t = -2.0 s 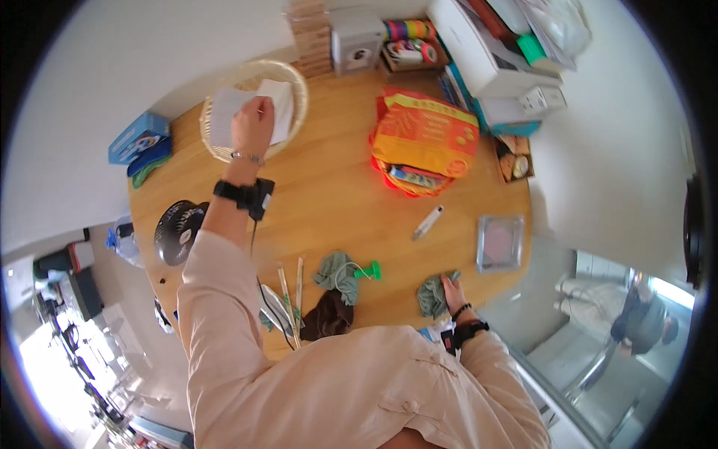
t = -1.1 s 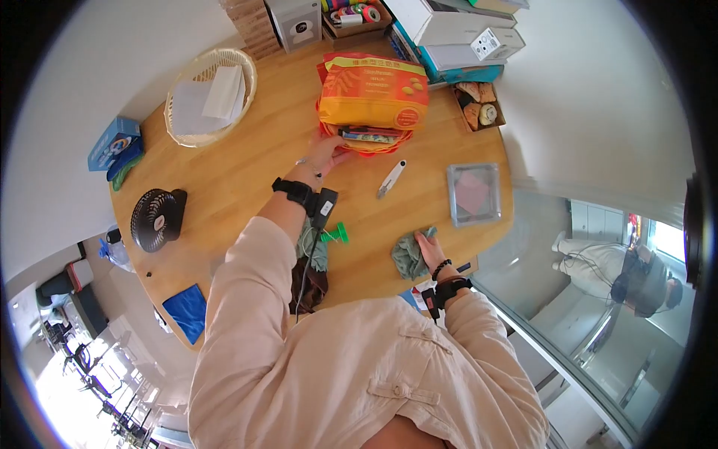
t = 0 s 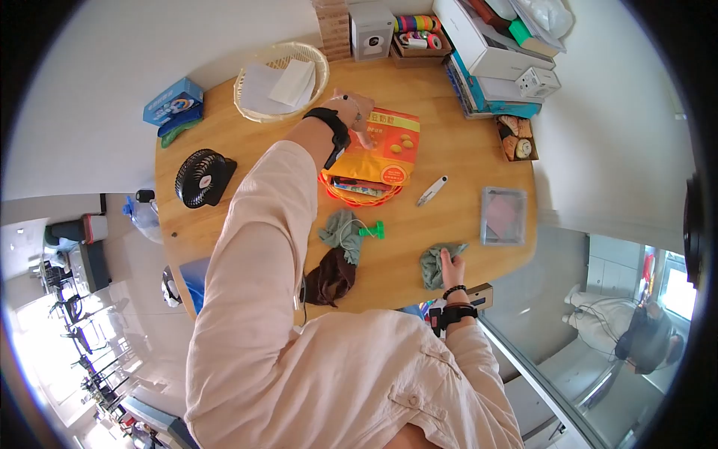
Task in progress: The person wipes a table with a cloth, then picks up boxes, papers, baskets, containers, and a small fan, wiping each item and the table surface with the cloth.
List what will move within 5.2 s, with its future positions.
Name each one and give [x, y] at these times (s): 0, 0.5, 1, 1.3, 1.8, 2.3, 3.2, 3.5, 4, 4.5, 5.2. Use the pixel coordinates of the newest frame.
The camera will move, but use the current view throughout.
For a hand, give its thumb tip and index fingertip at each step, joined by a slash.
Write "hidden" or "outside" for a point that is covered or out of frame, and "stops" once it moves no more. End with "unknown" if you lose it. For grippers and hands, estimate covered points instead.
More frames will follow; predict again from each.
orange soybean milk powder bag: [379, 146] [383, 142] [366, 83] [411, 81] [443, 97] [425, 104] stops
cream woven basket with papers: [282, 82] [282, 82] [282, 82] [282, 82] [282, 82] [282, 82] [234, 164] [191, 268] [226, 342] [242, 335] [258, 295]
wrapped chopsticks: [304, 252] [304, 252] [304, 252] [304, 252] [304, 252] [304, 252] [304, 252] [304, 252] [305, 259] [308, 246] [291, 282]
wrapped chopsticks: [292, 256] [292, 256] [292, 256] [292, 256] [292, 256] [292, 256] [292, 256] [292, 256] [292, 258] [300, 257] [245, 283]
gray-green cloth: [436, 266] [433, 261] [431, 259] [428, 255] [429, 257] [428, 254] [407, 309] stops
left hand: [369, 146]/[370, 108] [362, 148]/[363, 116] [352, 98]/[338, 72] [395, 103]/[374, 80] [443, 99]/[425, 78] [276, 113]/[278, 123] [224, 219]/[222, 209] [208, 321]/[190, 305] [255, 375]/[241, 369] [270, 370]/[254, 365] [276, 340]/[262, 331]
right hand: [443, 248]/[445, 264] [447, 247]/[446, 262] [446, 247]/[448, 263] [445, 244]/[444, 260] [450, 247]/[445, 258] [450, 245]/[446, 259] [404, 254]/[413, 237] [358, 259]/[357, 244] [298, 261]/[290, 257] [330, 258]/[317, 252] [363, 256]/[359, 236]

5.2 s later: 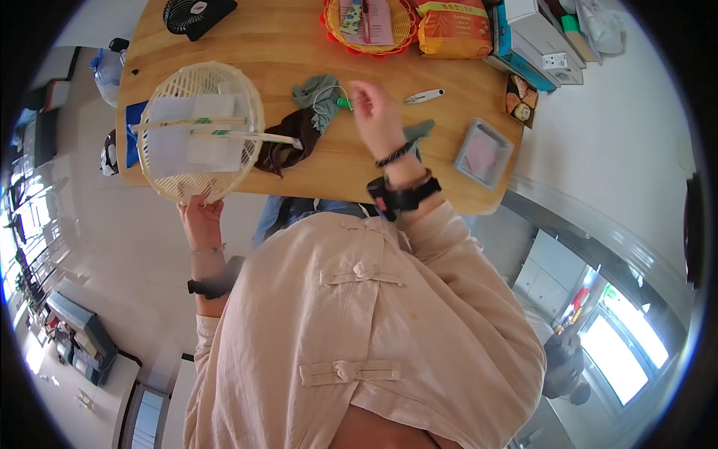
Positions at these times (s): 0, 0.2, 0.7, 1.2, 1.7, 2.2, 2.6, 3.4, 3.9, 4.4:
cream woven basket with papers: [201, 132] [192, 136] [256, 126] [215, 134] [247, 120] [225, 115] [232, 115] [259, 105] [302, 104] [315, 114]
wrapped chopsticks: [241, 135] [227, 136] [291, 143] [252, 145] [278, 133] [257, 129] [271, 131] [280, 132] [328, 137] [368, 165]
wrapped chopsticks: [191, 122] [180, 128] [246, 108] [202, 123] [241, 101] [210, 105] [219, 102] [240, 95] [290, 84] [278, 65]
green plastic spool: [344, 103] [350, 107] [320, 109] [236, 105] [281, 99] [249, 90] [260, 90] [281, 76] [332, 82] [343, 86]
white utility knife: [424, 97] [424, 97] [424, 97] [424, 97] [424, 97] [421, 99] [406, 91] [281, 102] [331, 107] hidden
clear square box with pink notes: [484, 154] [484, 154] [484, 154] [484, 154] [484, 154] [484, 154] [484, 154] [483, 153] [451, 109] [310, 121]
gray-green cloth: [319, 98] [319, 98] [319, 98] [319, 98] [334, 93] [339, 98] stops
left hand: [203, 196]/[190, 184] [193, 199]/[181, 188] [230, 185]/[219, 168] [209, 196]/[197, 183] [233, 178]/[221, 161] [213, 178]/[199, 166] [220, 178]/[208, 164] [233, 167]/[223, 149] [270, 153]/[260, 133] [287, 162]/[276, 140]
right hand: [343, 109]/[347, 88] [356, 112]/[363, 97] [332, 116]/[330, 102] [332, 102]/[340, 92] [285, 109]/[288, 105] [425, 96]/[426, 84] [405, 101]/[410, 95] [493, 163]/[509, 170] [472, 126]/[471, 126] [351, 118]/[354, 97]

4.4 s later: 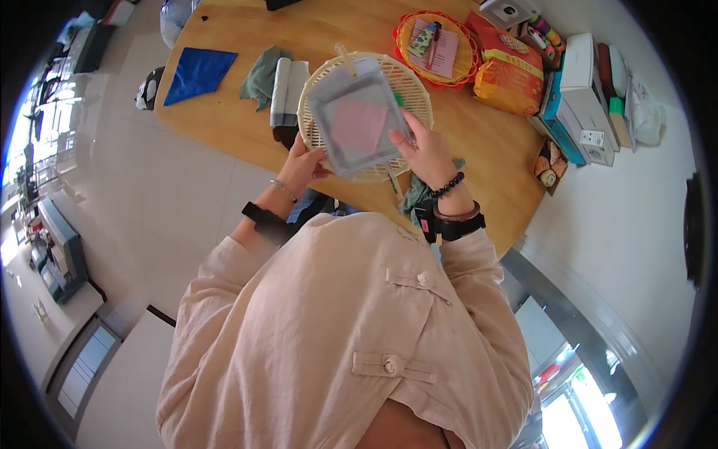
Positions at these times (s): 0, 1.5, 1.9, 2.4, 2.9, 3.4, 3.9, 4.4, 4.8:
red scalloped plate: [435, 49] [435, 49] [435, 49] [435, 49] [438, 50] [402, 84] [386, 127] [394, 127] [390, 135]
yellow woven basket: [436, 48] [436, 48] [436, 48] [436, 48] [439, 49] [405, 81] [387, 130] [397, 131] [418, 130]
cream woven basket with papers: [365, 117] [281, 80] [273, 82] [255, 89] [212, 59] stops
wrapped chopsticks: [394, 182] [372, 71] [342, 19] [262, 34] [189, 38] hidden hidden hidden hidden
wrapped chopsticks: [346, 61] [278, 29] [281, 33] [260, 27] [188, 34] hidden hidden hidden hidden
green plastic spool: [397, 101] hidden hidden hidden [242, 44] stops
clear square box with pink notes: [359, 121] [275, 90] [267, 92] [250, 100] [207, 63] stops
pink paper with patterned tube and red pen: [432, 47] [432, 47] [432, 47] [432, 47] [435, 50] [402, 83] [392, 138] [398, 136] [422, 135]
left hand: [323, 152]/[319, 129] [229, 105]/[239, 82] [219, 104]/[231, 80] [204, 118]/[215, 100] [185, 98]/[185, 88] [191, 108]/[188, 106] [380, 139]/[387, 108] [386, 134]/[386, 97] [416, 111]/[414, 94]
right hand: [398, 131]/[406, 114] [428, 34]/[415, 40] outside [285, 16]/[302, 18] [434, 74]/[431, 80] [425, 121]/[435, 117] [408, 165]/[429, 156] [422, 161]/[438, 155] [443, 162]/[454, 157]

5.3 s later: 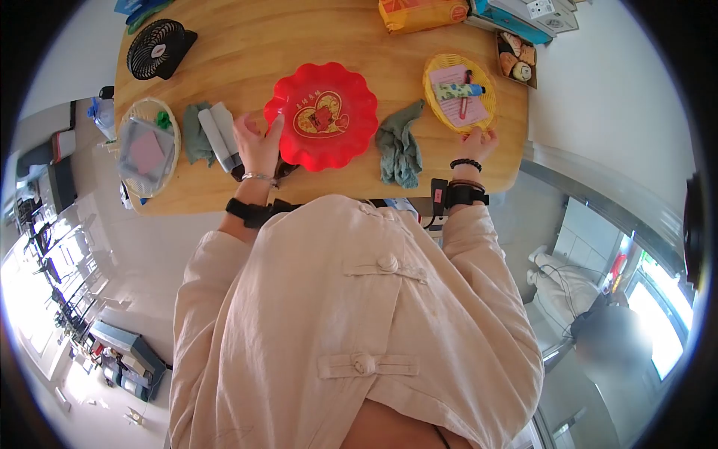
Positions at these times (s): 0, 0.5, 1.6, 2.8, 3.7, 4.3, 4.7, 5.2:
red scalloped plate: [322, 116] [309, 105] [213, 114] [173, 122] [190, 79] [137, 115] [146, 103] [167, 135]
gray-green cloth: [399, 145] [389, 147] [169, 164] [92, 147] [64, 187] [158, 68] [242, 17] [99, 101]
left hand: [278, 116]/[260, 113] [270, 132]/[269, 117] [197, 158]/[187, 114] [147, 135]/[169, 147] [127, 134]/[148, 118] [94, 159]/[112, 148] [94, 179]/[125, 134] [158, 160]/[161, 151]
right hand: [476, 124]/[486, 124] [404, 156]/[410, 148] [281, 115]/[264, 97] [210, 95]/[222, 58] [150, 177]/[132, 126] [218, 52]/[224, 27] [300, 24]/[284, 2] [144, 116]/[146, 74]

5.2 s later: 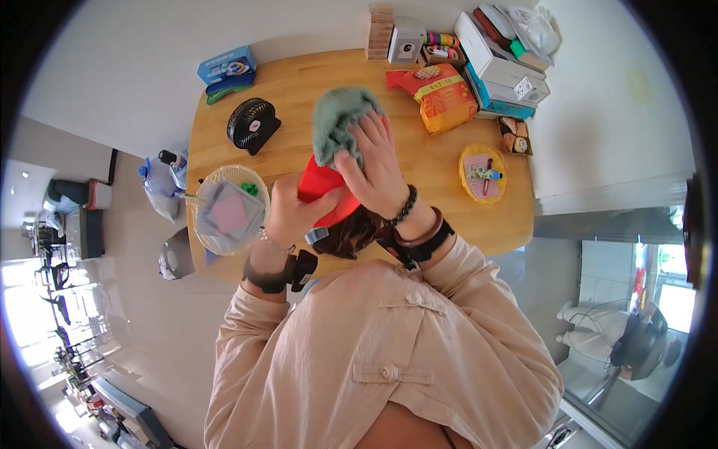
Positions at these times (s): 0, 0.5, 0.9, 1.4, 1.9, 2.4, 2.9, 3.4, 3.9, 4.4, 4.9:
red scalloped plate: [340, 174] [299, 145] [299, 145] [333, 137] [337, 149] [324, 155] stops
yellow woven basket: [482, 174] [482, 174] [482, 174] [482, 174] [482, 174] [482, 174] [481, 169] [469, 171] [393, 157] [377, 156] [431, 177]
pink paper with patterned tube and red pen: [482, 175] [482, 175] [482, 175] [482, 175] [482, 175] [482, 175] [477, 170] [461, 172] stops
gray-green cloth: [340, 122] [376, 105] [372, 144] [368, 194] [445, 220] [472, 220] [469, 222] [469, 222] [469, 222] [475, 219] [432, 144]
left hand: [332, 188]/[328, 185] [273, 177]/[273, 159] [276, 175]/[276, 159] [347, 186]/[336, 188] [335, 181]/[335, 179] [362, 190]/[372, 172] [464, 181]/[452, 179] [455, 187]/[448, 179] [379, 183]/[376, 184] [373, 193]/[363, 180] [410, 216]/[396, 177]
right hand: [344, 151]/[345, 126] [371, 118]/[358, 114] [376, 134]/[357, 135] [378, 163]/[355, 164] [451, 219]/[446, 212] [483, 214]/[491, 207] [483, 174]/[500, 164] [466, 171]/[471, 170] [466, 164]/[466, 166] [473, 222]/[478, 211] [428, 167]/[431, 147]

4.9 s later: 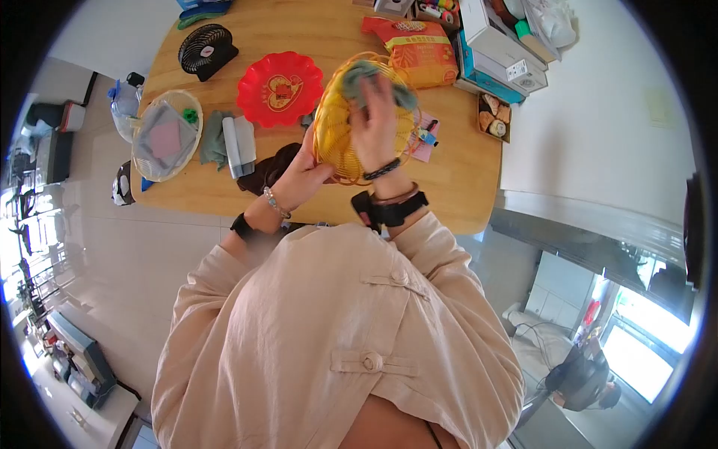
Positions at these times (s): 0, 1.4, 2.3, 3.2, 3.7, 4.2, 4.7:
yellow woven basket: [359, 120] [310, 107] [280, 167] [276, 83] [279, 86] stops
gray-green cloth: [372, 85] [325, 142] [309, 98] [380, 178] [384, 199] [369, 181] [369, 181]
left hand: [326, 161]/[319, 115] [260, 142]/[258, 109] [248, 119]/[277, 130] [292, 121]/[284, 120] [294, 118]/[295, 106] [284, 123]/[284, 107] [276, 146]/[275, 136]
right hand: [358, 109]/[364, 85] [330, 173]/[315, 150] [285, 148]/[279, 118] [404, 156]/[388, 157] [395, 181]/[387, 180] [431, 137]/[438, 141] [413, 137]/[426, 136]

